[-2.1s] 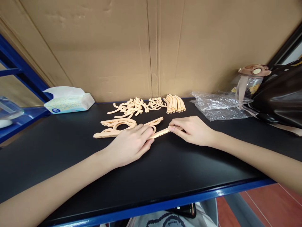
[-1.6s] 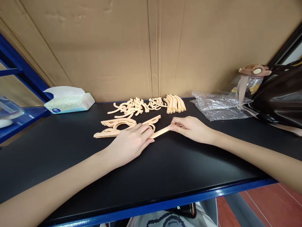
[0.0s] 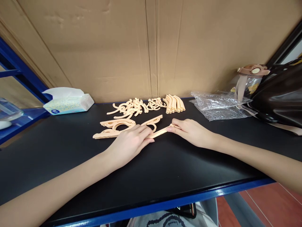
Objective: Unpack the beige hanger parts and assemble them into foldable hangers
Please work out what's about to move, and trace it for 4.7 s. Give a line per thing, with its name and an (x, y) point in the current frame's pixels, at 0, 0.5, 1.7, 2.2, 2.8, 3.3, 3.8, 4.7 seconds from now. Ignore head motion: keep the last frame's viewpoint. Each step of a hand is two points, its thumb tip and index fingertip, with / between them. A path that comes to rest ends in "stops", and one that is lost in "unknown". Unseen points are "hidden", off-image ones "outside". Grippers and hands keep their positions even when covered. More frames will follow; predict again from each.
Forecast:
beige foldable hanger: (156, 127) (156, 127) (160, 133) (161, 134) (159, 135) (160, 135) (160, 134) (167, 140)
left hand: (154, 138)/(152, 138) (153, 139)/(152, 137) (157, 144)/(156, 137) (156, 143)/(158, 138) (155, 142)/(156, 129) (156, 143)/(156, 128) (148, 139)/(159, 129) (154, 142)/(159, 133)
right hand: (168, 128)/(180, 132) (168, 129)/(180, 133) (169, 151)/(183, 144) (168, 158)/(167, 139) (169, 146)/(168, 143) (166, 147)/(165, 136) (175, 137)/(165, 138) (171, 125)/(166, 126)

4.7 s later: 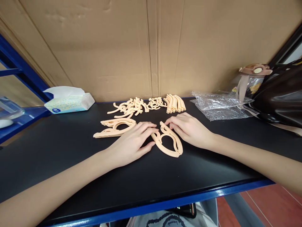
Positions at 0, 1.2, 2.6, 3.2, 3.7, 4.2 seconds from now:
beige foldable hanger: (168, 139) (156, 129) (154, 135) (156, 135) (156, 135) (140, 117)
left hand: (154, 142)/(160, 133) (157, 144)/(156, 120) (159, 152)/(158, 120) (161, 154)/(160, 120) (158, 148)/(159, 121) (144, 129)/(143, 106)
right hand: (171, 125)/(167, 126) (167, 126)/(170, 130) (169, 134)/(161, 136) (169, 142)/(160, 139) (168, 141)/(160, 139) (169, 120)/(163, 128)

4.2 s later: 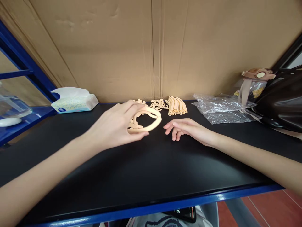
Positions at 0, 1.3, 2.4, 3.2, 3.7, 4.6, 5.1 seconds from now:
beige foldable hanger: (143, 119) (120, 124) (118, 125) stops
left hand: (146, 131)/(145, 109) (126, 130)/(130, 119) (110, 134)/(114, 113) (110, 133)/(115, 112) (111, 133)/(116, 112) (114, 134)/(118, 111) (151, 153)/(161, 138)
right hand: (171, 123)/(164, 130) (168, 133)/(163, 137) (168, 133)/(164, 138) stops

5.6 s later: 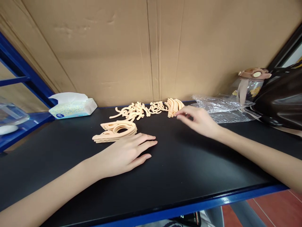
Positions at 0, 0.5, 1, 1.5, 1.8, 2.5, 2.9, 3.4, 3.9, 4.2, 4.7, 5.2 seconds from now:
pair of long curved beige hanger arms: hidden (181, 107) (182, 106) (185, 106) (186, 106) (188, 108) (190, 107) (184, 105) (161, 140) stops
right hand: (178, 117)/(175, 118) (185, 111)/(181, 110) (184, 113)/(182, 111) (184, 113)/(184, 112) (183, 113)/(183, 112) (187, 111)/(189, 109) (195, 110)/(196, 109) (190, 109)/(189, 109) (171, 141)/(168, 140) (169, 143)/(166, 140) stops

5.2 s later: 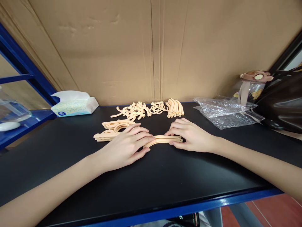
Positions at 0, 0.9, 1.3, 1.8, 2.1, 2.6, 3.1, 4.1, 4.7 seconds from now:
pair of short beige hanger end pieces: hidden hidden hidden hidden hidden (130, 109) (160, 123) (164, 124) (164, 124)
left hand: (149, 149)/(156, 140) (130, 109)/(128, 109) (133, 118)/(132, 116) (133, 118)/(128, 117) (133, 118)/(127, 119) (131, 113)/(127, 113) (156, 124)/(151, 130) (154, 127)/(155, 126) (155, 128)/(154, 130)
right hand: (170, 144)/(166, 139) (172, 142)/(167, 137) (171, 142)/(167, 137) (171, 142)/(167, 138) (171, 142)/(167, 138) (171, 142)/(167, 137) (171, 133)/(166, 116) (174, 124)/(174, 127) (173, 128)/(172, 123)

